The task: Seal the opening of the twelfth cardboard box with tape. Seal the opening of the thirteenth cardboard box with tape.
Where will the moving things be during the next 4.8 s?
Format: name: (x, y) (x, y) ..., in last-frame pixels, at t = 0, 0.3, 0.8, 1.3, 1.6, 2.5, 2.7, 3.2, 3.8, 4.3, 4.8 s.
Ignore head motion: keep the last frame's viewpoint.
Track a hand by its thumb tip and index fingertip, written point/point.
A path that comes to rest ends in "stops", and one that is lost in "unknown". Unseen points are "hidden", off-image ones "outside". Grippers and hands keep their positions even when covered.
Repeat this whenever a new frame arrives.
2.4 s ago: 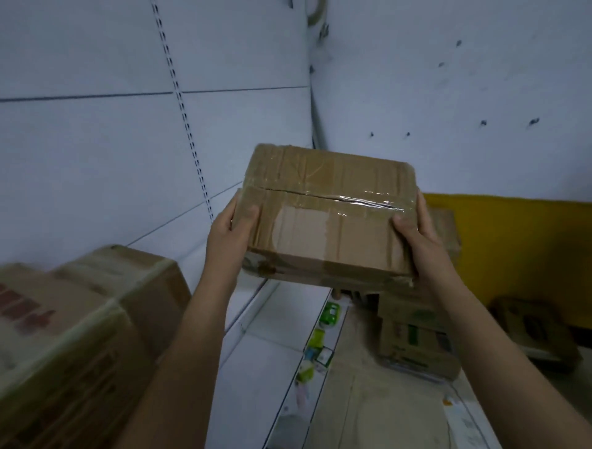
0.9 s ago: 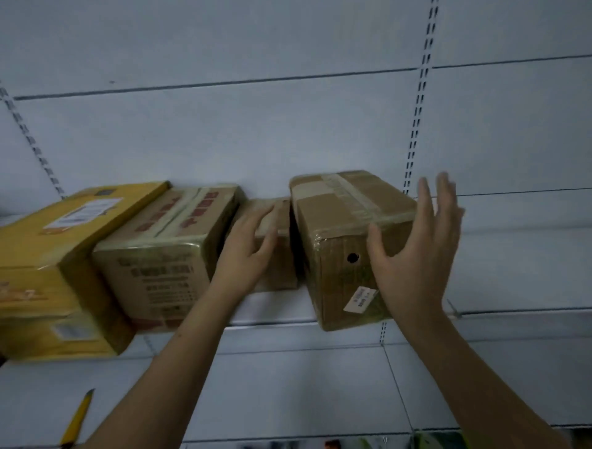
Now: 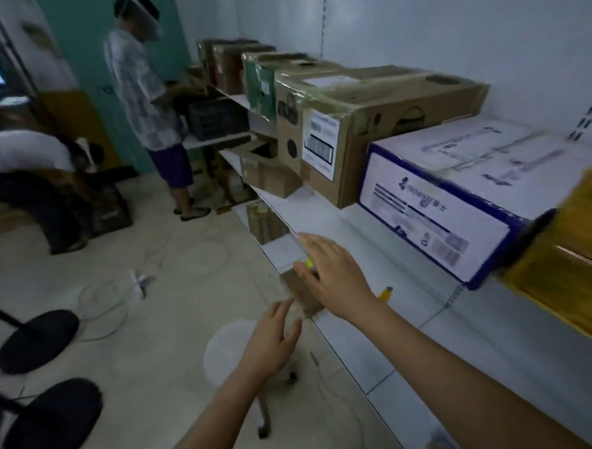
brown cardboard box with white shipping label: (268, 167) (268, 167) (268, 167) (268, 167) (265, 167) (301, 216) (301, 217) (303, 216) (309, 217) (303, 212) (296, 208)
left hand: (300, 315)/(294, 293) (270, 253)/(267, 240) (245, 201)/(243, 195) (242, 178)/(241, 168) (241, 183)/(239, 172) (269, 195)/(271, 190) (276, 202)/(280, 196) (296, 191)/(299, 177) (303, 196)/(312, 195) (310, 202)/(323, 198) (284, 204)/(292, 196)
right hand: (296, 260)/(301, 233) (273, 214)/(282, 196) (269, 186)/(280, 174) (270, 175)/(273, 156) (276, 167)/(270, 163) (302, 224)/(300, 217) (302, 227)/(302, 220) (320, 202)/(322, 193) (330, 206)/(332, 204) (319, 206)/(326, 203) (294, 206)/(302, 194)

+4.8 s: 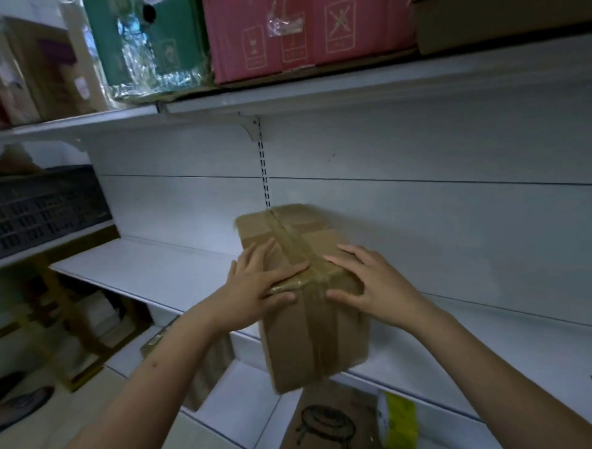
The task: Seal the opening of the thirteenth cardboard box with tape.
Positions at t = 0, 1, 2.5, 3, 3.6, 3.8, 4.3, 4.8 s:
brown cardboard box with white shipping label: (305, 296) (284, 287) (283, 285) (283, 285) (283, 285) (282, 288) (306, 299) (349, 296)
yellow roll of packing tape: (398, 419) (398, 419) (390, 433) (361, 408) (360, 314) (396, 291) (436, 248) (382, 212)
left hand: (300, 293)/(308, 262) (249, 327)/(253, 296) (397, 391)/(395, 399) (373, 366)/(380, 376) (306, 267)/(300, 248) (333, 250)/(280, 212) (261, 317)/(277, 255) (293, 274)/(318, 244)
right hand: (326, 286)/(322, 252) (318, 309)/(326, 264) (403, 353)/(395, 340) (401, 332)/(379, 361) (362, 259)/(368, 268) (382, 229)/(390, 236) (434, 179)/(442, 193) (403, 144)/(408, 161)

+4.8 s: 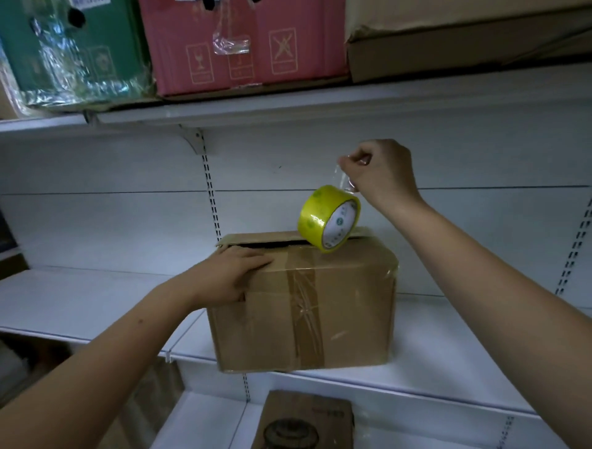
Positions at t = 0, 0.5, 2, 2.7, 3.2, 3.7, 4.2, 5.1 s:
brown cardboard box with white shipping label: (305, 301) (301, 296) (301, 296) (301, 296) (301, 296) (336, 299) (333, 298) (330, 296)
yellow roll of packing tape: (329, 218) (318, 206) (328, 219) (324, 222) (330, 222) (325, 223) (298, 227) (303, 226)
left hand: (249, 285)/(273, 253) (302, 217)/(291, 203) (297, 212)/(296, 211) (297, 214)/(296, 225) (299, 219)/(302, 224) (297, 217)/(301, 207) (280, 231)/(283, 224) (287, 233)/(288, 231)
right hand: (343, 157)/(348, 171) (339, 161)/(343, 171) (402, 230)/(400, 239) (378, 255)/(387, 271) (363, 236)/(370, 250) (405, 236)/(392, 232) (369, 246)/(378, 238) (319, 252)/(323, 241)

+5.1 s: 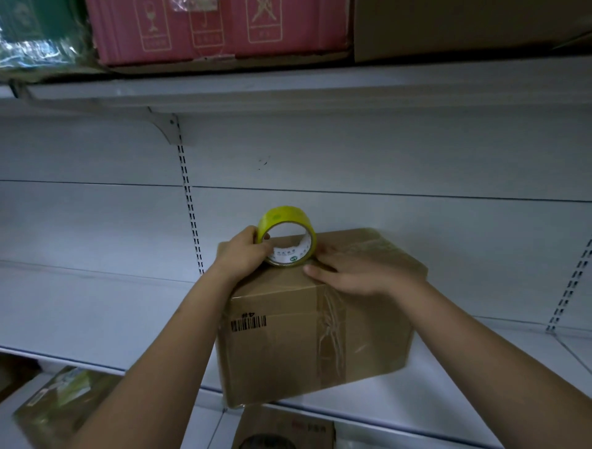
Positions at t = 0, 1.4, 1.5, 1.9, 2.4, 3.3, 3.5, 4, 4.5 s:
brown cardboard box with white shipping label: (314, 315) (306, 308) (304, 307) (290, 302) (238, 341) (274, 338) (274, 338) (274, 338) (283, 344)
yellow roll of packing tape: (286, 237) (184, 308) (182, 308) (145, 347) (207, 442) (285, 428) (336, 435) (344, 431) (339, 437)
yellow utility knife: (534, 400) (534, 400) (534, 400) (534, 400) (534, 400) (534, 400) (526, 388) (507, 360) (287, 311)
left hand: (269, 241)/(270, 237) (160, 300)/(182, 278) (159, 301)/(180, 278) (155, 348)/(147, 319) (214, 382)/(216, 397) (276, 368)/(288, 370) (322, 370)/(346, 392) (332, 374)/(347, 385) (323, 380)/(321, 376)
right hand: (304, 267)/(310, 250) (240, 259)/(256, 266) (190, 274)/(235, 276) (143, 318)/(171, 271) (211, 343)/(198, 312) (293, 313)/(282, 277) (494, 352)/(493, 345) (508, 382)/(510, 381) (282, 337)/(297, 301)

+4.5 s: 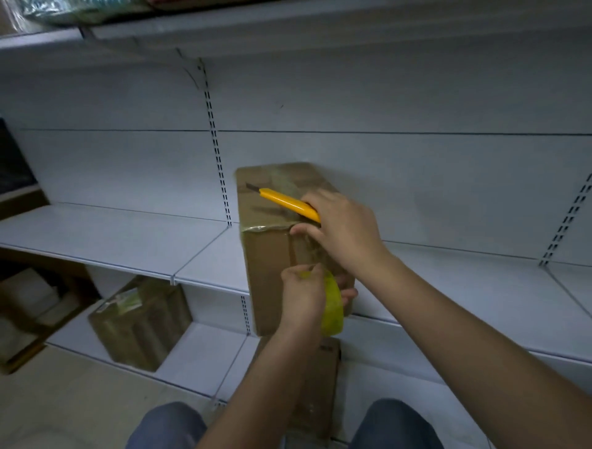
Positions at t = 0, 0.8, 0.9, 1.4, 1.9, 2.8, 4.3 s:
yellow roll of packing tape: (330, 304) (326, 306) (326, 306) (371, 333) (407, 356) (403, 359) (396, 353)
yellow utility knife: (292, 205) (328, 263) (334, 261) (461, 268) (485, 301) stops
left hand: (320, 263)/(320, 266) (315, 266)/(316, 269) (315, 262)/(316, 270) (383, 294)/(379, 300) (425, 329)/(419, 326) (392, 315)/(391, 329) (260, 223)/(261, 212)
right hand: (288, 226)/(301, 203) (334, 265)/(329, 257) (342, 262)/(332, 253) (464, 272)/(457, 266) (413, 316)/(410, 307) (401, 313)/(401, 303) (345, 245)/(347, 208)

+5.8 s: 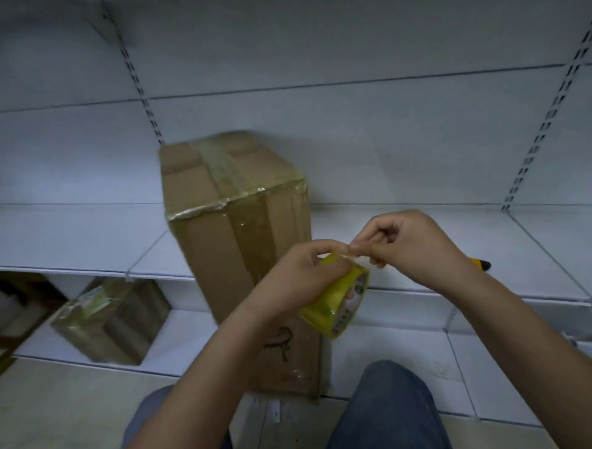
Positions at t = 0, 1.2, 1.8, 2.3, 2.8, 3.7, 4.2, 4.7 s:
brown cardboard box with white shipping label: (239, 222) (239, 222) (241, 218) (236, 215) (228, 209) (227, 197) (224, 190) (218, 187)
yellow roll of packing tape: (337, 298) (144, 242) (187, 235) (234, 226) (244, 218) (278, 201) (279, 208) (261, 221)
yellow utility knife: (477, 265) (477, 265) (477, 265) (477, 265) (477, 265) (418, 243) (262, 121) (270, 120)
left hand: (355, 260)/(357, 256) (162, 227)/(176, 201) (210, 219)/(207, 189) (247, 207)/(240, 177) (251, 202)/(245, 174) (294, 192)/(264, 167) (291, 190)/(277, 182) (277, 196)/(278, 206)
right hand: (345, 249)/(353, 250) (311, 179)/(312, 187) (303, 170)/(315, 140) (280, 186)/(283, 154) (258, 192)/(257, 174) (425, 256)/(430, 256) (276, 147)/(284, 141) (290, 159)/(304, 157)

